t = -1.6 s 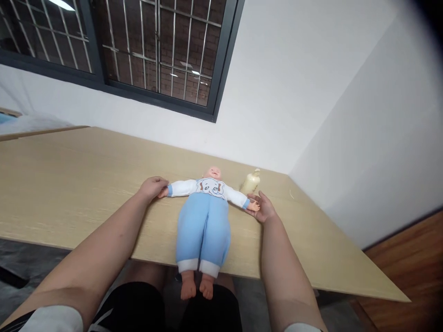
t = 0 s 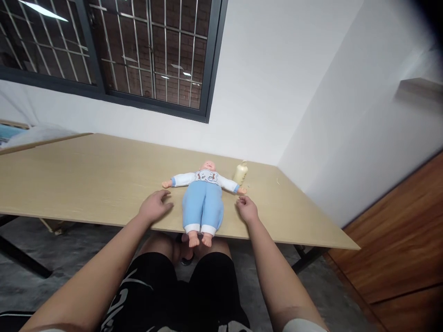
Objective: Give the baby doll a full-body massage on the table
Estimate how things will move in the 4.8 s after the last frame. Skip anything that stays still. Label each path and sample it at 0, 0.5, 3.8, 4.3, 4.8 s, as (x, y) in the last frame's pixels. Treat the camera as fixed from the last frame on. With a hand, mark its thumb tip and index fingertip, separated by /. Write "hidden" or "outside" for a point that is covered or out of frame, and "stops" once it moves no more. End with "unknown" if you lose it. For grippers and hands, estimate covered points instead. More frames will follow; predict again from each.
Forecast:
left hand: (172, 203)/(171, 194) (184, 227)/(191, 201) (200, 197)/(202, 189) (199, 195)/(201, 190) (195, 198)/(200, 191)
right hand: (238, 202)/(239, 198) (236, 189)/(236, 188) (223, 181)/(231, 174) (223, 180)/(230, 173) (227, 183)/(233, 178)

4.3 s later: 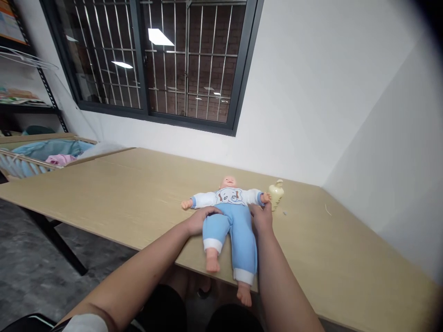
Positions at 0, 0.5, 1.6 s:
left hand: (221, 222)/(224, 215) (217, 225)/(223, 216) (222, 213)/(210, 194)
right hand: (251, 204)/(260, 194) (256, 208)/(264, 201) (227, 257)/(224, 245)

